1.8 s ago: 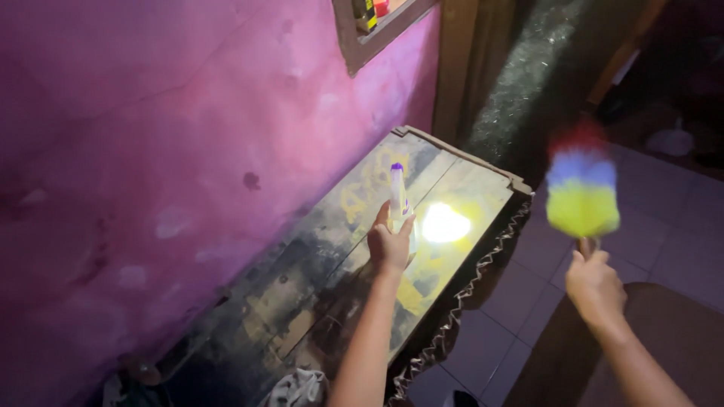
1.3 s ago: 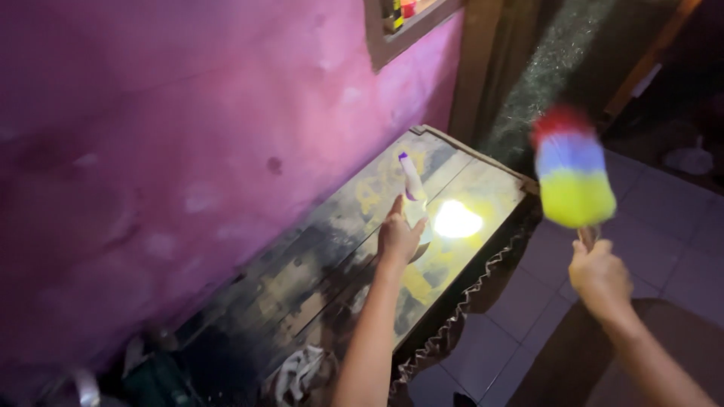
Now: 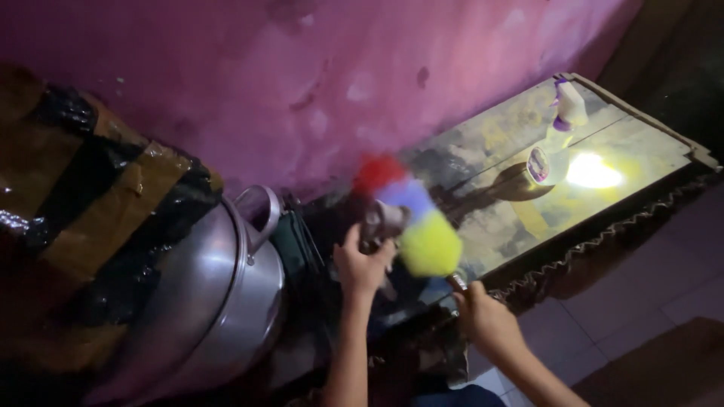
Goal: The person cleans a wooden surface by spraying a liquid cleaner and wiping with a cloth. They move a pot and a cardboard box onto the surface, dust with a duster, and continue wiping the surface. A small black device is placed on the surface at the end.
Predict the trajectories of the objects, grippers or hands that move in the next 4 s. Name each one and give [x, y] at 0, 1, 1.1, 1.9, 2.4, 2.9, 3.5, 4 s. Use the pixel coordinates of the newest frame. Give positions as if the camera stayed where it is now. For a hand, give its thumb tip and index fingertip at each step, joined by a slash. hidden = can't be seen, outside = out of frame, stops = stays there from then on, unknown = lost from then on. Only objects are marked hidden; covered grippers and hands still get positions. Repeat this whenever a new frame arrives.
spray bottle with purple nozzle: [555, 141] [555, 141] [555, 141] [555, 141] [555, 141] [569, 112] [626, 104] [589, 127]
red, blue and yellow duster: [412, 226] outside [701, 206] [653, 104] [592, 89] [622, 93] [672, 114] [723, 60]
gray cloth: [381, 224] [518, 219] [524, 210] [518, 164] [532, 157] [547, 161] stops
left hand: [397, 247]/[377, 225] [529, 217]/[506, 193] [533, 208]/[510, 185] [525, 165]/[506, 153] [570, 145]/[540, 118] [615, 100]/[580, 79] [679, 83]/[651, 74] [645, 99]/[620, 91]
right hand: [458, 296]/[472, 296] [697, 330]/[701, 345] [684, 304]/[696, 318] [670, 156]/[686, 166] [650, 127]/[660, 124] [654, 147]/[667, 155] [716, 182]/outside outside

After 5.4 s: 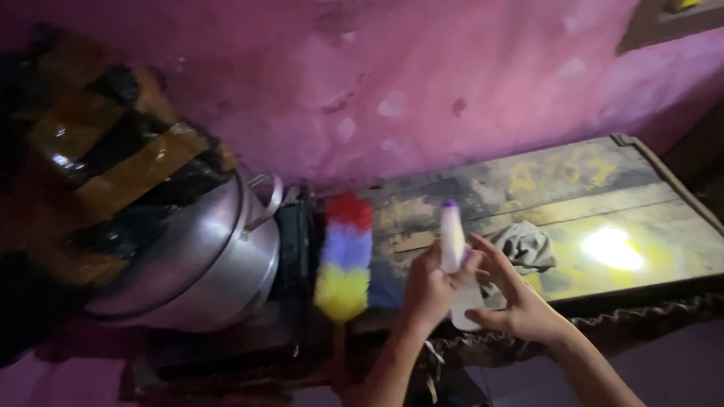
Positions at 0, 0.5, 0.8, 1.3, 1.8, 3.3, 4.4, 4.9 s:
spray bottle with purple nozzle: [460, 275] [592, 314] [637, 329] [612, 321] [567, 304] [487, 330] [585, 372] [616, 373]
gray cloth: [518, 251] [536, 255] [534, 254] [523, 252] [454, 254] [369, 235] [455, 239] [498, 246]
left hand: [478, 259]/[462, 247] [560, 284]/[535, 249] [561, 295]/[550, 266] [516, 284]/[508, 256] [447, 258]/[440, 250] [353, 230]/[343, 221] [439, 233]/[430, 219] [479, 238]/[471, 224]
right hand: [470, 309]/[473, 235] [584, 278]/[590, 262] [632, 290]/[633, 288] [600, 276]/[607, 261] [548, 267]/[548, 262] [457, 318]/[456, 293] [554, 338]/[565, 325] [600, 332]/[608, 317]

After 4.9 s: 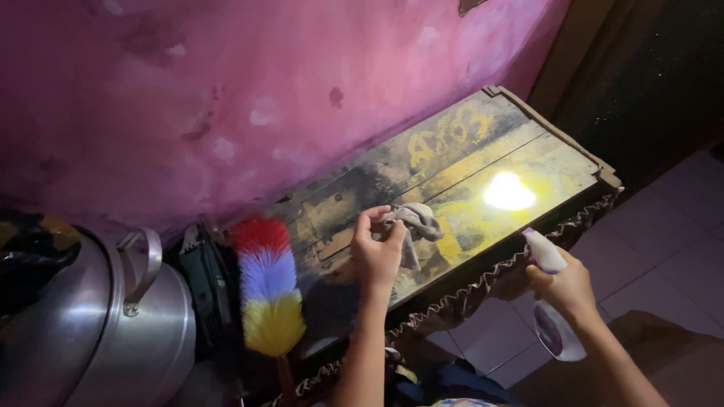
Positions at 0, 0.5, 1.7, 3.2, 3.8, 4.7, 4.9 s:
spray bottle with purple nozzle: [552, 298] [584, 282] [536, 241] [385, 246] [354, 254] [412, 264] [437, 240]
red, blue and yellow duster: [269, 294] [269, 294] [269, 294] [269, 285] [256, 284] [261, 283] [269, 294]
gray cloth: [414, 226] [447, 226] [423, 229] [372, 251] stops
left hand: [397, 222]/[386, 210] [433, 218]/[425, 206] [409, 225]/[400, 217] [313, 262]/[298, 248] [281, 257]/[270, 241] [291, 224]/[284, 204] [319, 212]/[314, 191]
right hand: [529, 269]/[533, 252] [572, 246]/[573, 241] [509, 217]/[509, 206] [361, 247]/[363, 228] [342, 265]/[337, 247] [379, 259]/[383, 229] [404, 227]/[409, 205]

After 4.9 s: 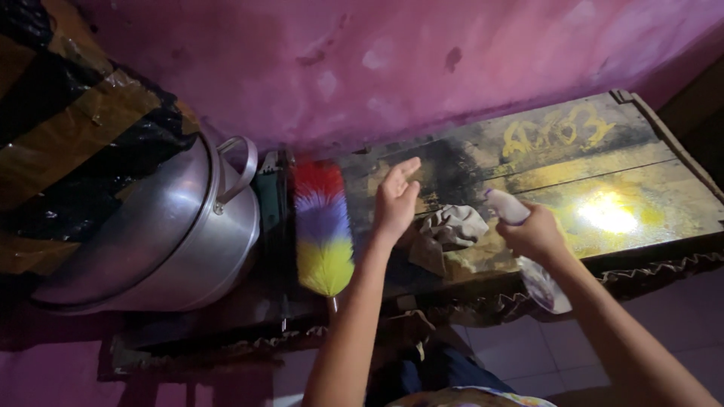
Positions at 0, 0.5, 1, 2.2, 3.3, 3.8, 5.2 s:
spray bottle with purple nozzle: [529, 253] [604, 246] [670, 239] [524, 255] [339, 227] [340, 226] [460, 243]
gray cloth: [450, 233] [450, 233] [450, 233] [450, 233] [475, 235] [389, 248] [577, 241]
left hand: [413, 183]/[414, 159] [471, 195]/[478, 175] [521, 201]/[529, 184] [550, 282]/[520, 230] [362, 230]/[356, 215] [362, 228]/[358, 213] [485, 252]/[479, 233]
right hand: [498, 227]/[507, 207] [578, 209]/[583, 213] [651, 196]/[654, 195] [504, 238]/[499, 213] [463, 240]/[477, 201] [365, 277]/[369, 264] [575, 265]/[584, 242]

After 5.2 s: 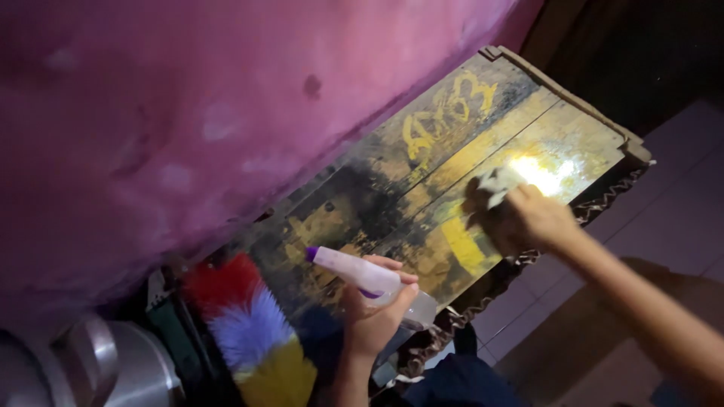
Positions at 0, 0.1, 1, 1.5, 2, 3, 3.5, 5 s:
spray bottle with purple nozzle: [382, 288] [387, 285] [424, 229] [445, 217] [453, 210] [402, 224] [398, 240] [439, 214]
gray cloth: [496, 198] [519, 178] [437, 233] [554, 119] [577, 168] [479, 114] [366, 187] [530, 96]
left hand: [412, 284]/[396, 266] [417, 279]/[402, 262] [453, 223]/[438, 209] [474, 212]/[457, 196] [480, 205]/[465, 190] [426, 213]/[411, 206] [423, 223]/[409, 222] [464, 202]/[449, 200]
right hand: [504, 224]/[502, 198] [528, 196]/[536, 187] [450, 259]/[442, 246] [559, 130]/[546, 126] [596, 157]/[586, 147] [492, 123]/[480, 100] [393, 188]/[373, 182] [533, 115]/[516, 102]

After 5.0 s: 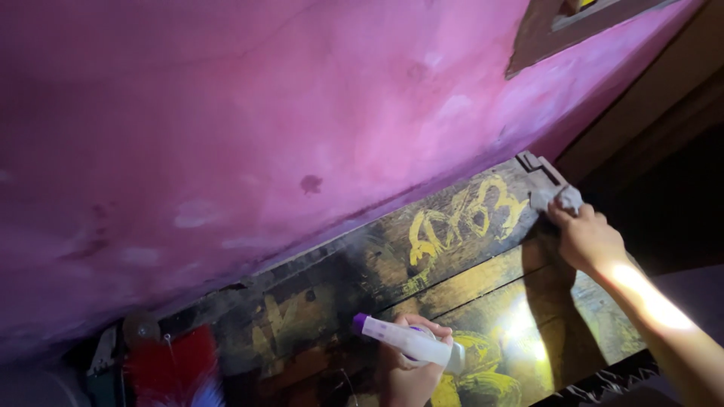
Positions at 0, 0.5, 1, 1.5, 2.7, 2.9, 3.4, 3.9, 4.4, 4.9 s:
spray bottle with purple nozzle: [419, 346] [410, 345] [437, 336] [462, 320] [458, 308] stops
gray cloth: [562, 203] [498, 198] [527, 143] [567, 237] [376, 406] [361, 298] [281, 291] [178, 371] [207, 405] [271, 300]
left hand: [452, 340]/[435, 333] [450, 334]/[432, 328] [478, 325]/[462, 318] [493, 325]/[479, 310] [384, 365]/[370, 313] [245, 390]/[229, 350] outside/[129, 399] outside outside outside
right hand: [560, 230]/[545, 206] [489, 227]/[486, 201] [521, 165]/[512, 144] [571, 247]/[568, 243] outside/[371, 396] [362, 307]/[362, 286] [258, 302]/[264, 292] [183, 405]/[167, 359] [208, 403]/[206, 384] [255, 302]/[263, 285]

